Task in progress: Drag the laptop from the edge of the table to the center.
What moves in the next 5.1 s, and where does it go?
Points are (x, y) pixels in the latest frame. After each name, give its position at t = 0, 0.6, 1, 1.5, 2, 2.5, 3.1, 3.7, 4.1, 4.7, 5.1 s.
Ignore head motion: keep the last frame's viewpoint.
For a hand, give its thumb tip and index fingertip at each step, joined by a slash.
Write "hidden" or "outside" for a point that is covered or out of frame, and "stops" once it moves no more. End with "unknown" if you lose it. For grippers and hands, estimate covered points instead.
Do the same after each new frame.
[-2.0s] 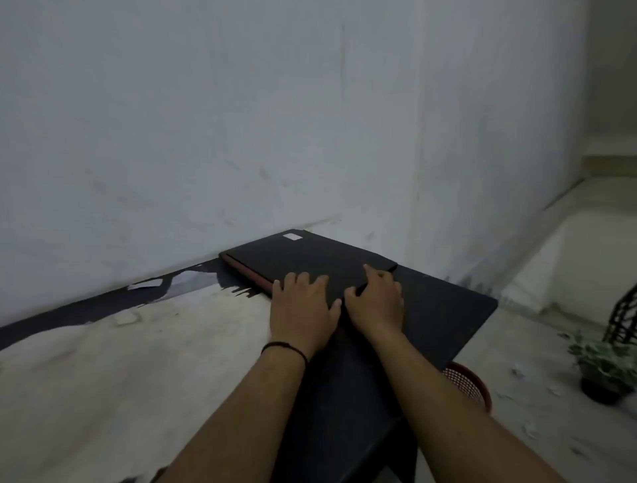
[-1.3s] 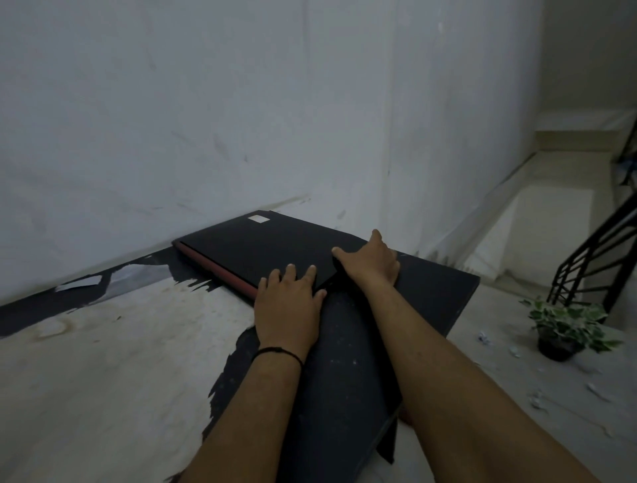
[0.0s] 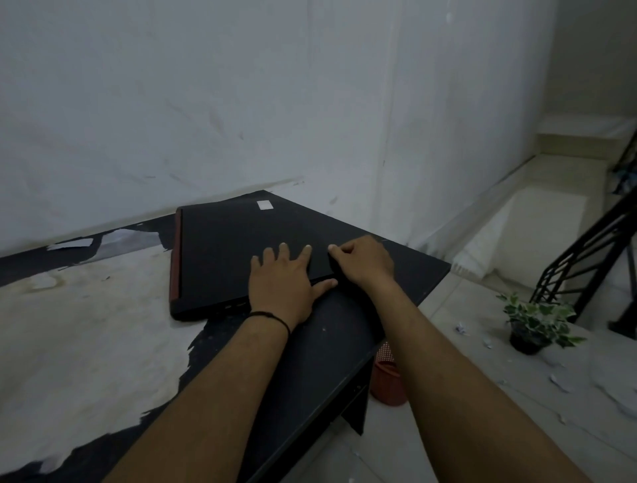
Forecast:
black laptop with red trim and white sticker: (251, 245) (216, 258) (218, 259) (206, 260) (188, 273) (180, 276) (189, 296) (187, 306) (186, 306) (188, 306) (195, 301)
left hand: (334, 279)/(305, 243) (279, 310)/(265, 269) (319, 294)/(281, 274) (288, 308)/(269, 269) (276, 302)/(252, 284) (283, 270)/(259, 247) (266, 290)/(265, 256) (241, 304)/(246, 270) (239, 307)/(236, 279) (193, 349)/(186, 303) (172, 346)/(179, 291)
right hand: (331, 245)/(334, 268) (304, 276)/(309, 306) (307, 243)/(298, 255) (292, 255)/(291, 275) (280, 244)/(287, 256) (284, 221)/(291, 221) (316, 231)/(323, 232) (324, 289)/(325, 246) (294, 290)/(274, 254) (300, 300)/(270, 261) (302, 304)/(270, 266)

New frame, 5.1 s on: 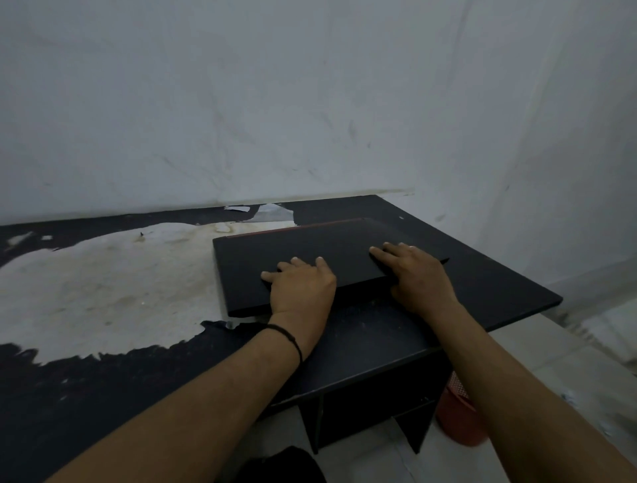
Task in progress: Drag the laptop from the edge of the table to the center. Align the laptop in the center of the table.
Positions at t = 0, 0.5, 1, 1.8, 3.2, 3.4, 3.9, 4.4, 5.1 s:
black laptop with red trim and white sticker: (318, 261) (253, 239) (85, 251) (79, 282) (62, 288) (63, 289) (65, 292) (75, 291) (32, 340)
left hand: (302, 285)/(312, 250) (206, 284)/(229, 229) (2, 325)/(25, 252) (13, 340)/(30, 283) (39, 363)/(46, 296) (43, 364)/(48, 303) (22, 336)/(27, 319) outside outside
right hand: (396, 290)/(377, 252) (341, 284)/(322, 249) (188, 287)/(164, 257) (159, 333)/(150, 292) (88, 350)/(141, 285) (84, 353)/(141, 287) (101, 315)/(152, 289) (169, 297)/(224, 276) (163, 354)/(196, 343)

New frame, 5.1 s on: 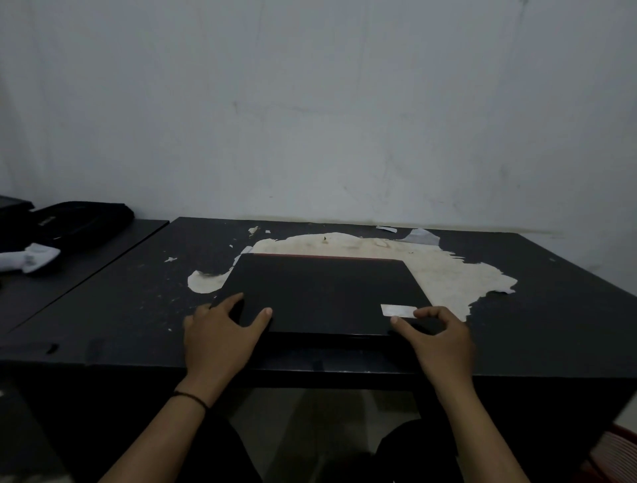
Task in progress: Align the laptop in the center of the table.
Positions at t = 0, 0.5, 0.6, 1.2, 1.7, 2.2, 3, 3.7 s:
left hand: (268, 309)/(240, 295) (264, 318)/(238, 304) (263, 319)/(238, 304) (263, 320)/(237, 306) (262, 321)/(237, 307) (261, 325)/(236, 311) (288, 335)/(282, 318) (299, 337)/(292, 324)
right hand: (396, 318)/(414, 317) (386, 351)/(407, 321) (386, 354)/(406, 320) (384, 352)/(410, 319) (380, 354)/(408, 319) (380, 359)/(409, 321) (350, 355)/(372, 321) (346, 349)/(351, 324)

